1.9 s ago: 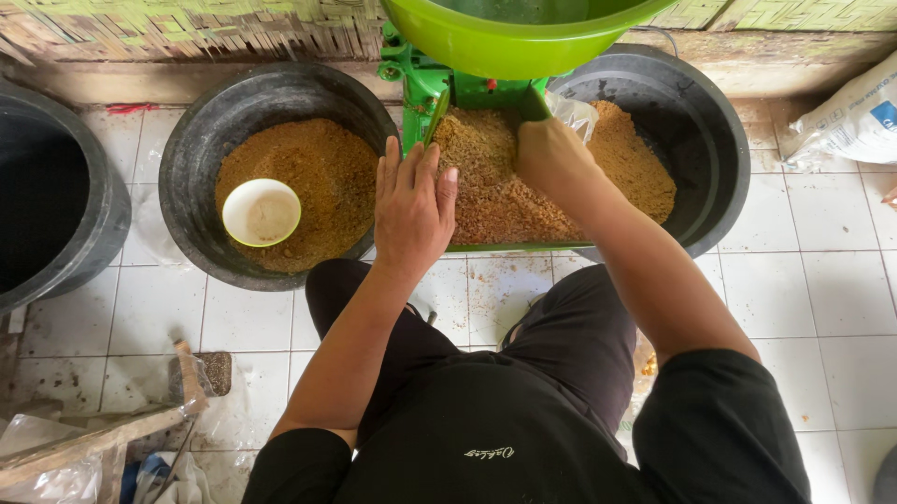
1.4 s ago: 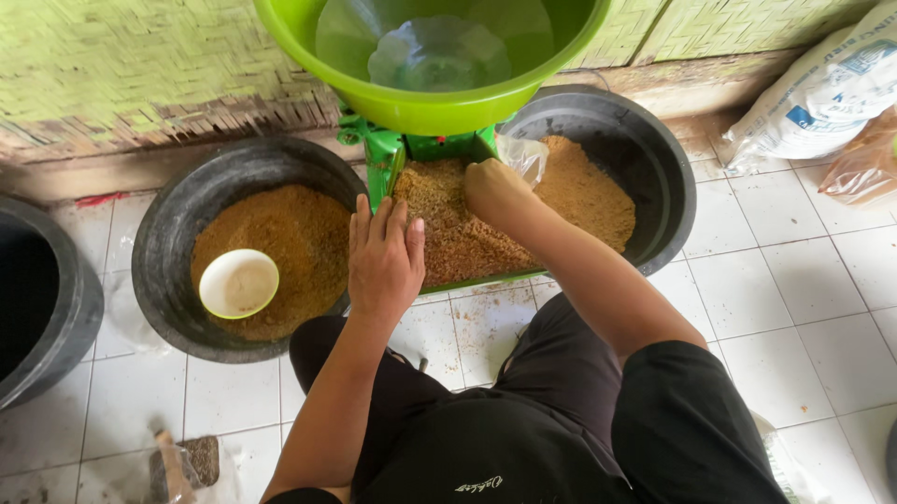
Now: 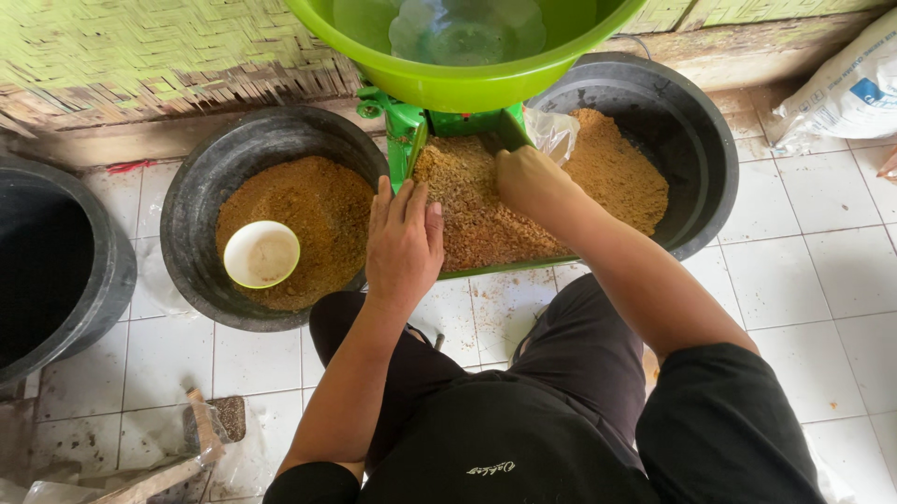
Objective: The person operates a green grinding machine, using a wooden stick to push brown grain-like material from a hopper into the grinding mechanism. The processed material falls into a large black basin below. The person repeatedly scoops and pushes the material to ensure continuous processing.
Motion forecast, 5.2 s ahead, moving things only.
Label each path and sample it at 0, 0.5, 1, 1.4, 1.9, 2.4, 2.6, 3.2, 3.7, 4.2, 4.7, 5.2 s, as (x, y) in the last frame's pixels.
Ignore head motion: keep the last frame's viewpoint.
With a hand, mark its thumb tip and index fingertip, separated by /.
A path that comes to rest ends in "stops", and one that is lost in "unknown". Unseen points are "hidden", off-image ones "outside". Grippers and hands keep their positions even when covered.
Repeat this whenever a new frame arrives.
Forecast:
wooden stick: (491, 146) (494, 142) (498, 139) (483, 151) (494, 142) (503, 148) (533, 171) (519, 158) (509, 148) (529, 161) (532, 156) (405, 212)
left hand: (439, 207)/(421, 187) (446, 207)/(429, 186) (444, 206)/(429, 186) (443, 208)/(430, 187) (440, 208)/(427, 186) (445, 210)/(433, 187) (447, 211)/(435, 188) (445, 210)/(433, 188) (443, 211)/(433, 187) (443, 214)/(436, 187) (529, 177)/(519, 158) (418, 210)/(416, 215)
right hand: (507, 179)/(510, 176) (543, 192)/(545, 197) (514, 166)/(515, 164) (525, 177)/(510, 163) (521, 175)/(520, 176) (531, 176)/(530, 176) (568, 198)/(572, 204) (540, 179)/(543, 182) (543, 184)/(544, 182) (550, 167)/(549, 169) (549, 156)/(552, 137) (519, 193)/(521, 192)

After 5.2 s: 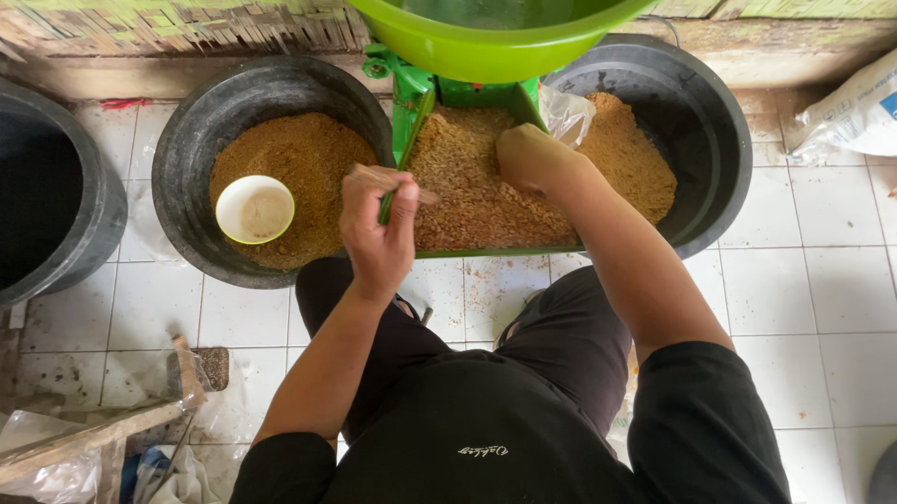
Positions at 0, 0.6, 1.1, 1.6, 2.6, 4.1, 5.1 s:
wooden stick: (398, 186) (376, 185) (350, 178) (312, 179) (579, 122) (521, 130) (504, 127)
left hand: (411, 186)/(410, 190) (393, 187)/(392, 182) (357, 174)/(370, 176) (308, 175)/(324, 168) (556, 137)/(548, 109) (470, 201)/(450, 175) (459, 200)/(445, 176)
right hand: (521, 176)/(523, 175) (520, 153)/(501, 137) (492, 169)/(482, 164) (403, 225)/(405, 218) (565, 125)/(579, 119) (539, 148)/(542, 151) (530, 160)/(524, 151)

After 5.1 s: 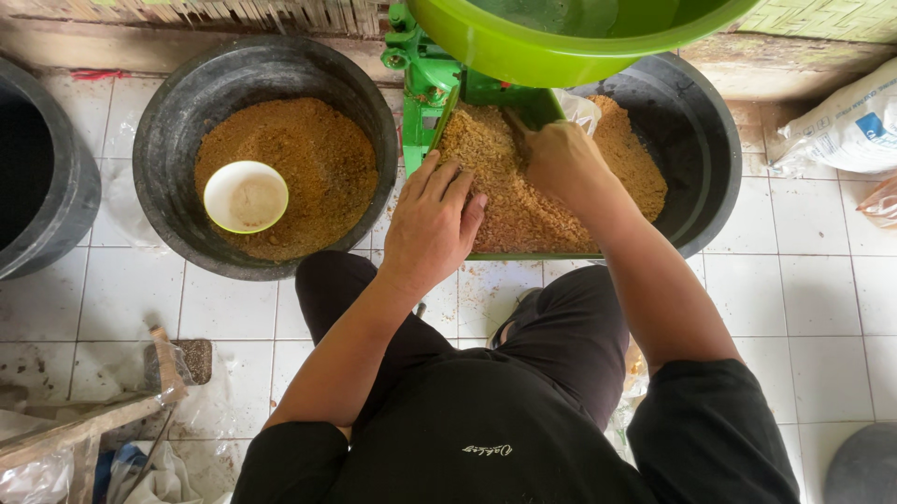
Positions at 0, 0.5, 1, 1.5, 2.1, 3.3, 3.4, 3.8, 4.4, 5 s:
wooden stick: (519, 127) (548, 170) (532, 130) (520, 123) (518, 122) (522, 147) (519, 146) (529, 171) (514, 198) (509, 140)
left hand: (481, 201)/(467, 175) (465, 197)/(456, 189) (461, 195)/(455, 192) (463, 194)/(455, 186) (462, 195)/(454, 184) (489, 107)/(477, 101) (476, 114)/(450, 143) (478, 180)/(471, 149) (444, 217)/(447, 183) (463, 202)/(457, 174)
right hand: (543, 162)/(536, 153) (582, 190)/(569, 189) (550, 168)/(548, 165) (546, 161)/(539, 161) (538, 157)/(534, 157) (559, 175)/(557, 177) (553, 175)/(544, 163) (547, 183)/(535, 167) (568, 211)/(553, 195) (555, 178)/(552, 148)

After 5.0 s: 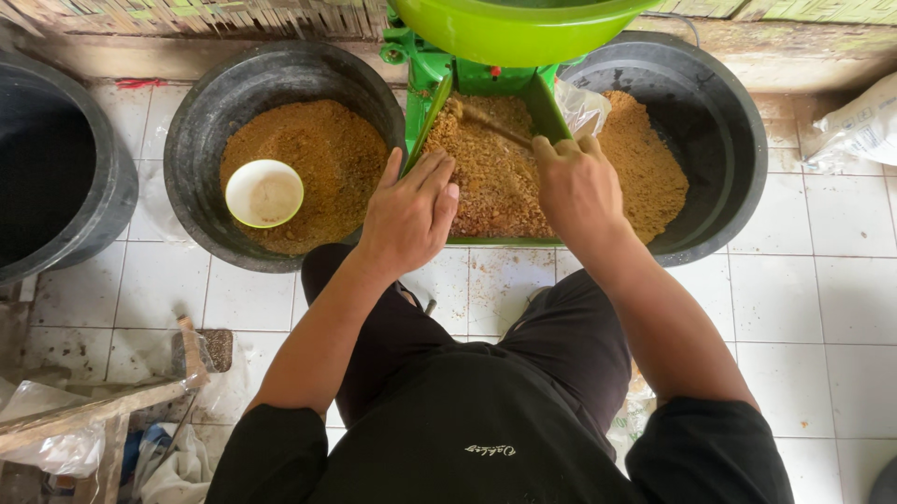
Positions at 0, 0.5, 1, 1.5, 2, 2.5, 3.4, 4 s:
wooden stick: (502, 130) (516, 133) (530, 135) (519, 112) (543, 133) (527, 119) (508, 111) (506, 112)
right hand: (549, 168)/(545, 137) (546, 156)/(548, 151) (549, 162)/(548, 152) (536, 145)/(522, 134) (566, 172)/(566, 174) (549, 155)/(549, 151) (534, 139)/(526, 136) (533, 138)/(528, 136)

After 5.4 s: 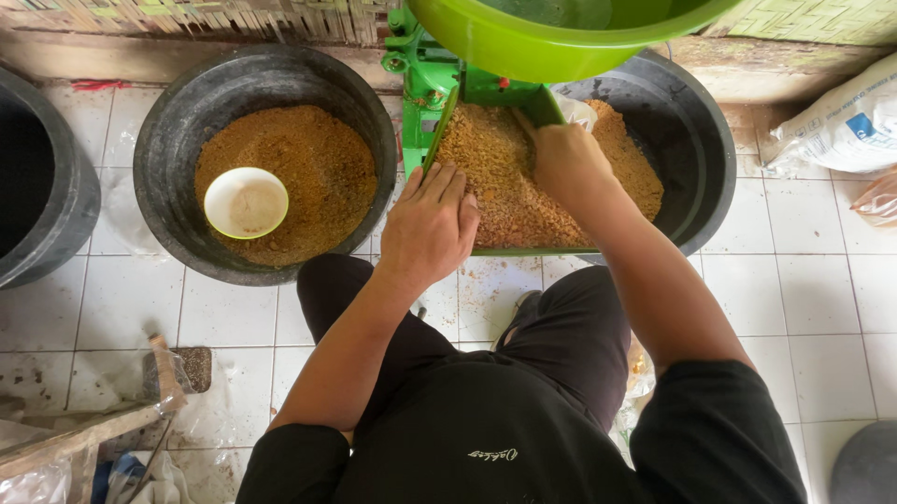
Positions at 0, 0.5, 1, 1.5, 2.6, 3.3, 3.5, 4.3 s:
wooden stick: (526, 125) (560, 152) hidden hidden (769, 467) outside outside outside
left hand: (469, 198)/(459, 176) (465, 196)/(462, 166) (539, 141)/(513, 92) (554, 143)/(538, 94) (486, 202)/(515, 140) (774, 65)/outside outside/(894, 186) outside
right hand: (548, 160)/(548, 159) (602, 178)/(599, 173) (491, 154)/(487, 153) (467, 174)/(465, 176) (794, 501)/(780, 490) outside outside outside

